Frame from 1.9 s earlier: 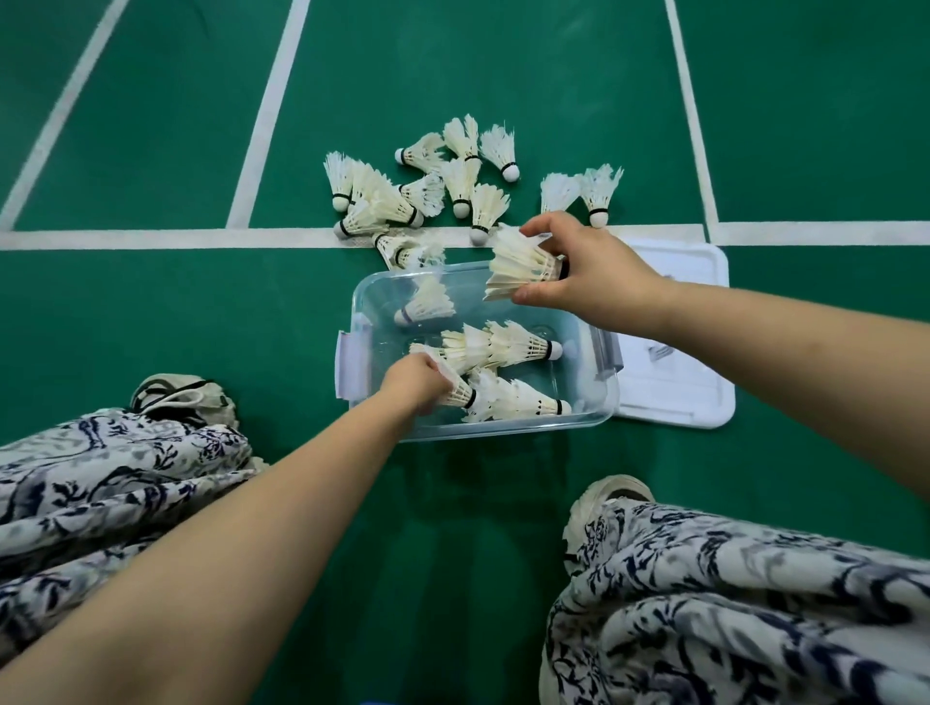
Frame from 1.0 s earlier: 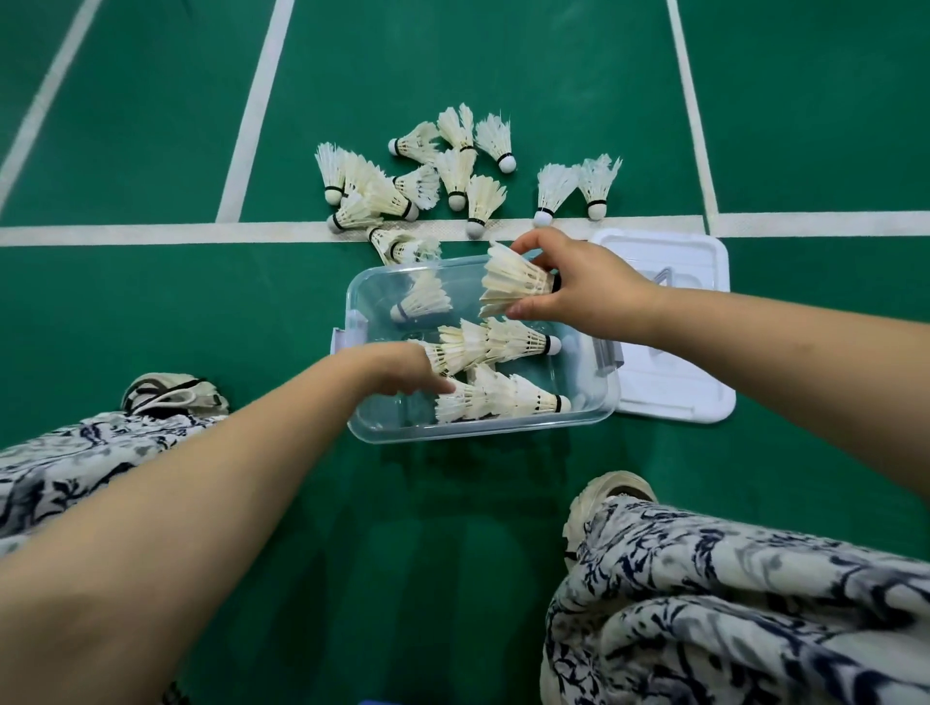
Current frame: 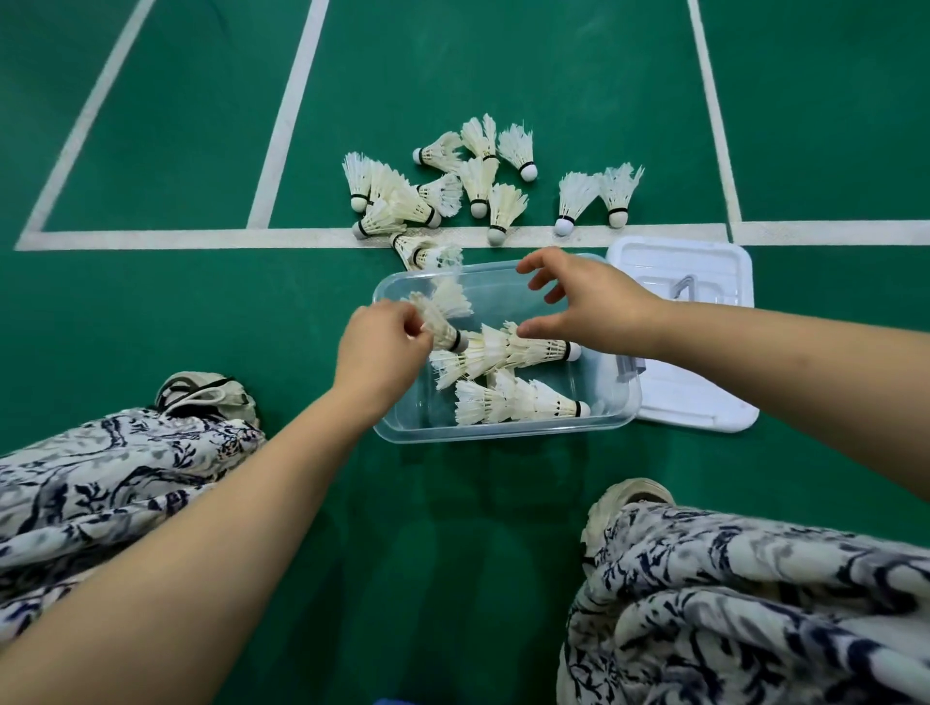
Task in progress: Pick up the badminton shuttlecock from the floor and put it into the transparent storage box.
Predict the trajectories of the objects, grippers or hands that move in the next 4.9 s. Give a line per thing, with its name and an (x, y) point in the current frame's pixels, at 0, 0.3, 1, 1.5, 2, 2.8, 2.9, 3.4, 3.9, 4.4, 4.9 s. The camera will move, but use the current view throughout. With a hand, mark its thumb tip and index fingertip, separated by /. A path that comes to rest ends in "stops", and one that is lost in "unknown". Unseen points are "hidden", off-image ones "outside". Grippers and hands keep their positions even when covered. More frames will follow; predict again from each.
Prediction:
cream feather shuttlecock: (439, 326) (434, 365) (455, 410) (456, 409) (438, 403) stops
white feather shuttlecock: (442, 257) (442, 257) (442, 257) (442, 257) (442, 257) (442, 257) (442, 257) (442, 257) (450, 254) (425, 176) (357, 185)
cream feather shuttlecock: (411, 249) (411, 249) (411, 249) (411, 249) (411, 249) (411, 249) (411, 249) (411, 249) (425, 247) (409, 187) hidden
left hand: (421, 326)/(418, 335) (425, 367)/(423, 374) (439, 412)/(441, 406) (436, 392)/(430, 400) (471, 318)/(451, 330) (360, 146)/(354, 98) (377, 155)/(371, 129) (409, 234)/(390, 182) (437, 256)/(430, 230) (391, 159)/(401, 160) (364, 172)/(350, 166)
right hand: (509, 328)/(512, 268) (511, 336)/(511, 287) (511, 346)/(509, 300) (517, 349)/(516, 309) (557, 323)/(550, 265) (661, 186)/(650, 86) (624, 202)/(622, 115) (547, 229)/(561, 200) (523, 225)/(521, 212) (461, 166)/(464, 148) (316, 223)/(347, 83)

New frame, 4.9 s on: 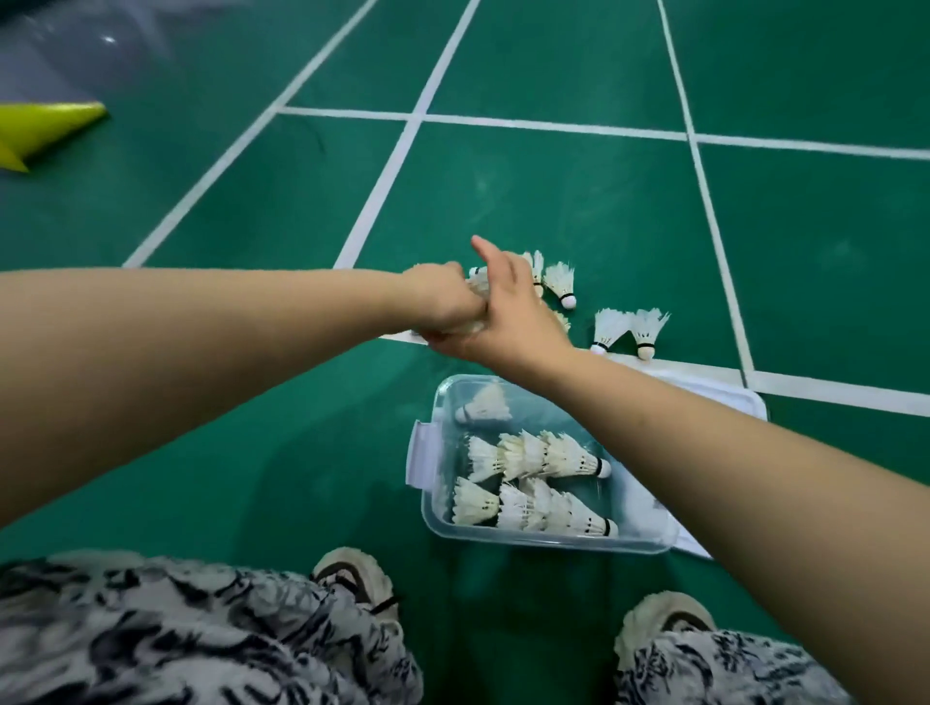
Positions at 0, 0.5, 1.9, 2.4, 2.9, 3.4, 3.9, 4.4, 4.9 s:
white feather shuttlecock: (472, 313) (503, 365) (484, 459) (495, 476) (495, 476) (495, 476) hidden hidden hidden
cream feather shuttlecock: hidden hidden (484, 385) (498, 399) (528, 432) (553, 446) (519, 461) (502, 470) (498, 464)
left hand: (471, 300)/(453, 290) (519, 385)/(481, 363) (477, 421)/(487, 364) (493, 440)/(503, 378) (526, 464)/(519, 417) (541, 473)/(553, 384) (490, 479)/(512, 412) (516, 454)/(528, 403) (510, 350)/(504, 348)
right hand: (430, 335)/(472, 236) (478, 389)/(498, 330) (490, 469)/(500, 436) (483, 488)/(513, 424) (505, 455)/(533, 396) (542, 444)/(565, 434) (522, 477)/(537, 465) (514, 484)/(533, 469) (533, 418)/(541, 448)

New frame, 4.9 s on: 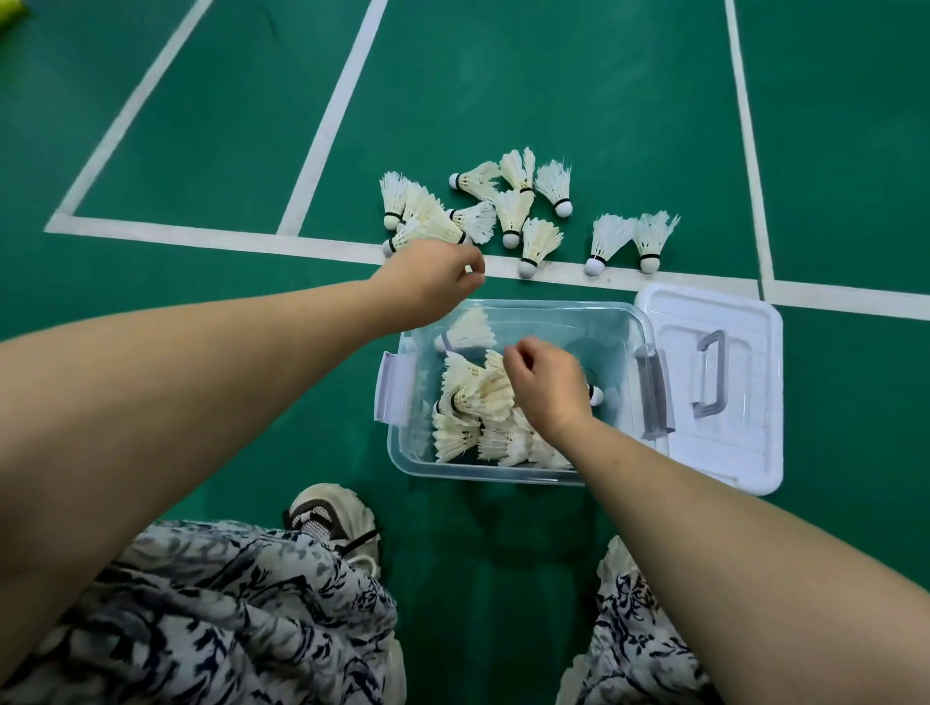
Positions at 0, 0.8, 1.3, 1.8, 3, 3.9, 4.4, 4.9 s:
cream feather shuttlecock: (511, 215) (511, 215) (533, 229) (540, 240) (505, 308) (532, 331) (546, 368) (559, 389)
cream feather shuttlecock: (536, 246) (536, 246) (536, 246) (565, 263) (560, 371) (506, 393) stops
left hand: (479, 266)/(476, 265) (552, 256)/(529, 186) (550, 249)/(531, 234) (544, 250)/(538, 251) (513, 324)/(493, 336) (529, 337)/(508, 353) (577, 328)/(572, 298) (516, 382)/(525, 354)
right hand: (510, 344)/(518, 377) (565, 224)/(559, 238) (574, 228)/(574, 243) (601, 222)/(595, 238) (564, 343)/(568, 362) (517, 361)/(562, 301) (554, 327)/(568, 300) (554, 353)/(579, 333)

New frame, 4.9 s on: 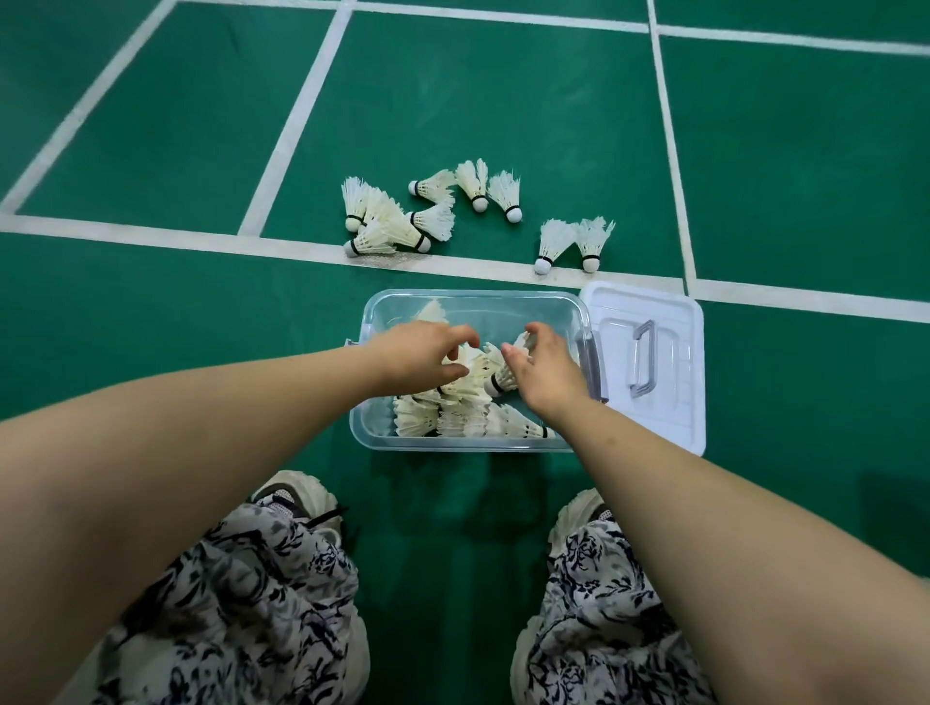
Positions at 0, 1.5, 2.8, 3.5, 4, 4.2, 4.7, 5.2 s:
cream feather shuttlecock: (509, 372) (488, 374) (488, 374) hidden hidden hidden hidden hidden
white feather shuttlecock: (552, 244) (552, 244) (547, 251) (535, 355) (501, 377) (502, 381) (514, 385) (521, 386)
left hand: (469, 365)/(478, 341) (513, 244)/(517, 249) (495, 249)/(497, 225) (468, 382)/(464, 344) (469, 407)/(473, 380) (471, 406)/(478, 386) (466, 396)/(489, 389) (477, 319)/(498, 303)
right hand: (504, 339)/(526, 323) (569, 242)/(563, 245) (559, 234)/(542, 234) (550, 336)/(539, 328) (535, 380)/(522, 357) (536, 394)/(526, 368) (554, 369)/(544, 343) (548, 317)/(547, 291)

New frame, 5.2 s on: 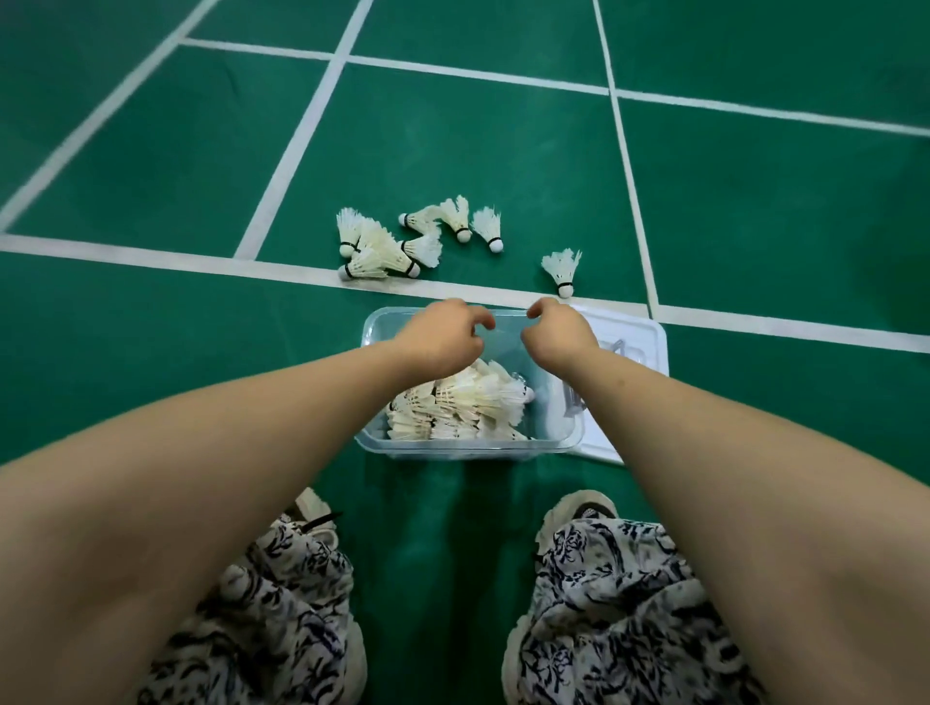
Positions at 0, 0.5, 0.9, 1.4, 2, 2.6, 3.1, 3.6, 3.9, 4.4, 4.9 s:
cream feather shuttlecock: (395, 259) (395, 259) (395, 259) (402, 258) (405, 265) (460, 251) (516, 320) (503, 351) (495, 355) (498, 355) (507, 353)
cream feather shuttlecock: (363, 266) (363, 266) (364, 269) (364, 272) (365, 277) (403, 291) (459, 312) (467, 385) (481, 398) stops
cream feather shuttlecock: (373, 237) (373, 237) (373, 237) (378, 247) (383, 260) (412, 272) (452, 289) (446, 326) (463, 339) (471, 349) (474, 348)
left hand: (474, 330)/(491, 317) (408, 261)/(407, 229) (393, 283)/(394, 223) (394, 271)/(380, 239) (400, 284)/(386, 253) (455, 276)/(443, 234) (483, 335)/(456, 276) (493, 379)/(463, 334) (498, 384)/(467, 336) (502, 395)/(467, 344) (507, 396)/(481, 339)
right hand: (535, 330)/(533, 308) (467, 270)/(474, 248) (422, 285)/(421, 263) (428, 282)/(433, 266) (439, 285)/(442, 273) (462, 268)/(461, 227) (529, 334)/(525, 299) (529, 351)/(520, 340) (524, 346)/(511, 336) (520, 353)/(514, 344) (537, 345)/(514, 319)

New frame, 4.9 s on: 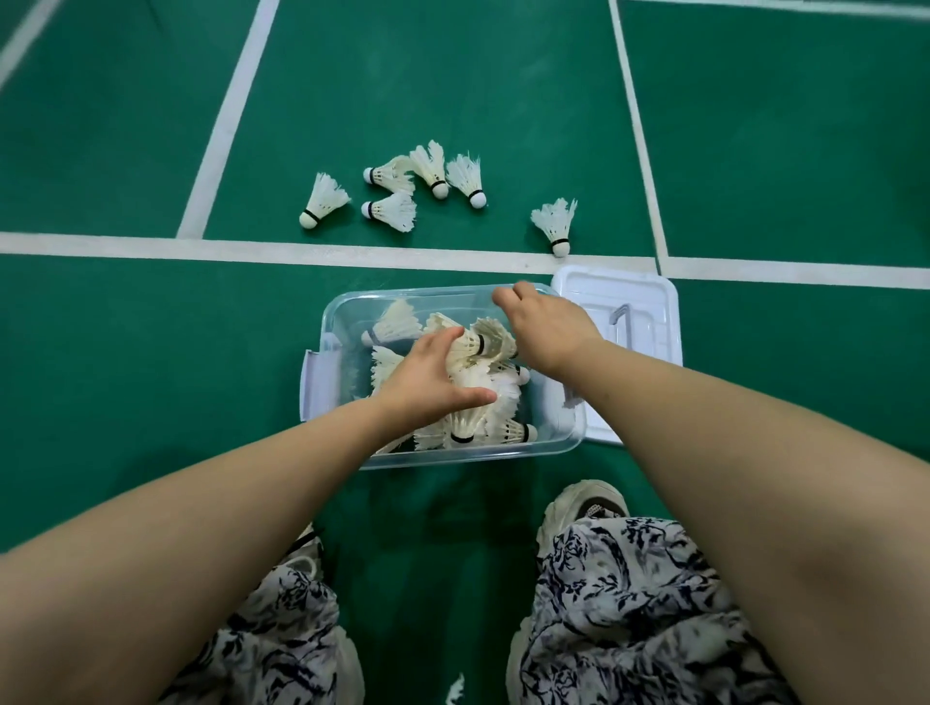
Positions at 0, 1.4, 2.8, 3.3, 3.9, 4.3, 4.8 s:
cream feather shuttlecock: (455, 337) (407, 347) (430, 335) (458, 337) (465, 339) (468, 338) (472, 345)
left hand: (496, 393)/(463, 324) (420, 325)/(390, 300) (410, 312)/(419, 328) (460, 322)/(460, 339) (453, 353)/(435, 366) (465, 349)/(451, 359) (466, 329)/(454, 323)
right hand: (529, 327)/(500, 296) (448, 347)/(440, 336) (523, 356)/(514, 360) (513, 356)/(488, 346) (519, 346)/(505, 344) (521, 350)/(508, 345) (520, 333)/(509, 310)

